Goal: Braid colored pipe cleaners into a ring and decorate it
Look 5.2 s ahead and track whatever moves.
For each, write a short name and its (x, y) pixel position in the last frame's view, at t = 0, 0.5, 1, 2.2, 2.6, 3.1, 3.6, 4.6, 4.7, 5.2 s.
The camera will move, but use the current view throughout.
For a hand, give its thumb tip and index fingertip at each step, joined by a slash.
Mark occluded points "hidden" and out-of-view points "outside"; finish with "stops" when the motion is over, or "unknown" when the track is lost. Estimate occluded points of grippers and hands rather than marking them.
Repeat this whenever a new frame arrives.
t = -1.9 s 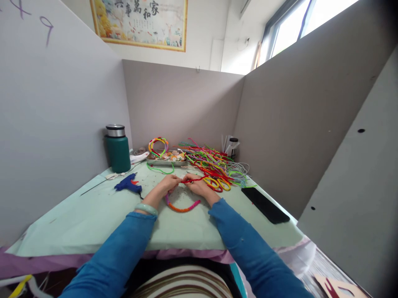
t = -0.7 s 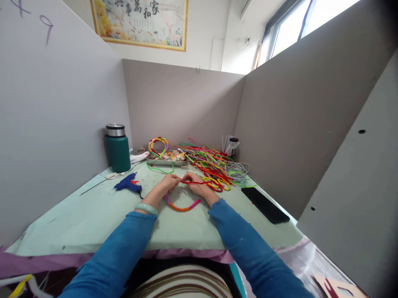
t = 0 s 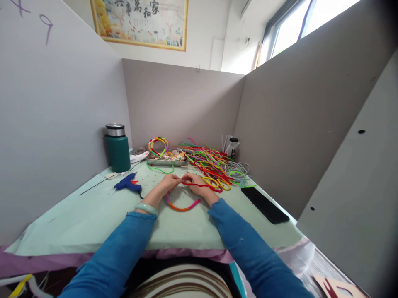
multicolored pipe cleaner ring: (175, 209) (175, 209) (176, 209) (176, 206) (176, 205) (174, 202) (173, 199) stops
red pipe cleaner: (200, 185) (200, 188) (201, 186) (202, 183) (202, 183) (197, 177) (193, 174) (193, 182) (192, 182) (190, 185)
left hand: (183, 181)/(181, 183) (181, 182)/(180, 184) (183, 179)/(178, 183) (181, 176)/(180, 178) (183, 176)/(180, 178) (178, 173)/(175, 176) (174, 173)/(170, 175) stops
right hand: (186, 182)/(181, 181) (185, 182)/(182, 181) (186, 177)/(185, 181) (201, 178)/(202, 176) (199, 175)/(200, 171) (193, 179)/(192, 170) (195, 181)/(193, 174) stops

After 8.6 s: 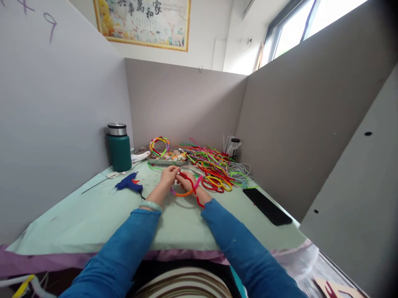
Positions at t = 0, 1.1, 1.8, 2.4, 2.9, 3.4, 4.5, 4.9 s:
multicolored pipe cleaner ring: (178, 195) (178, 206) (177, 209) (175, 208) (175, 208) (175, 208) (175, 203) (179, 203)
red pipe cleaner: (192, 183) (199, 170) (197, 170) (196, 170) (197, 170) (198, 173) (191, 174) (194, 171)
left hand: (181, 168)/(179, 171) (189, 173)/(183, 175) (186, 173)/(183, 178) stops
right hand: (176, 173)/(177, 177) (186, 170)/(188, 175) (187, 172)/(189, 176) (185, 176)/(187, 178) (187, 172)/(189, 176) (187, 175)/(187, 178) (190, 169)/(187, 174) (185, 174)/(184, 173)

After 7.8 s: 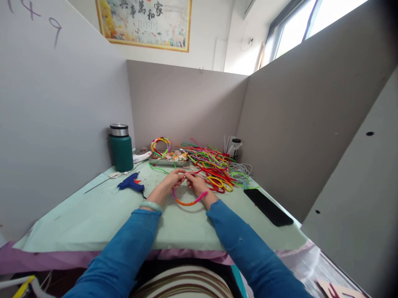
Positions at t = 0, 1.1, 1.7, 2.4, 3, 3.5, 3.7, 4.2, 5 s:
multicolored pipe cleaner ring: (182, 204) (181, 205) (180, 206) (176, 211) stops
red pipe cleaner: (197, 173) (198, 173) (198, 172) (195, 166) (196, 170) (199, 171) (199, 170) (199, 177) (197, 200)
left hand: (187, 176)/(186, 174) (187, 175)/(186, 174) (190, 173)/(186, 176) (188, 184)/(184, 185) (185, 184)/(184, 185) (184, 182)/(183, 183) (184, 182)/(182, 183) (185, 179)/(180, 182) (189, 182)/(185, 184)
right hand: (185, 174)/(186, 176) (187, 175)/(188, 176) (188, 175)/(189, 176) (186, 179)/(187, 181) (184, 180)/(185, 182) (184, 179)/(185, 180) (183, 179)/(185, 180) (183, 184)/(183, 182) (187, 177)/(188, 178)

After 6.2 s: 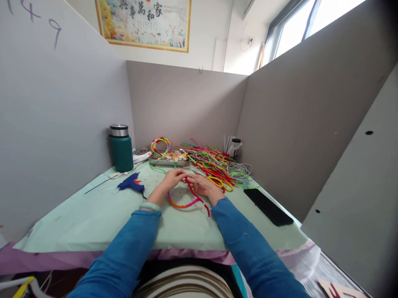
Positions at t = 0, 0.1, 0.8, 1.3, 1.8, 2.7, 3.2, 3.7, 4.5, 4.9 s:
red pipe cleaner: (198, 196) (198, 196) (191, 195) (193, 191) (194, 185) (185, 174) (186, 173) (187, 173) (189, 170) (192, 170)

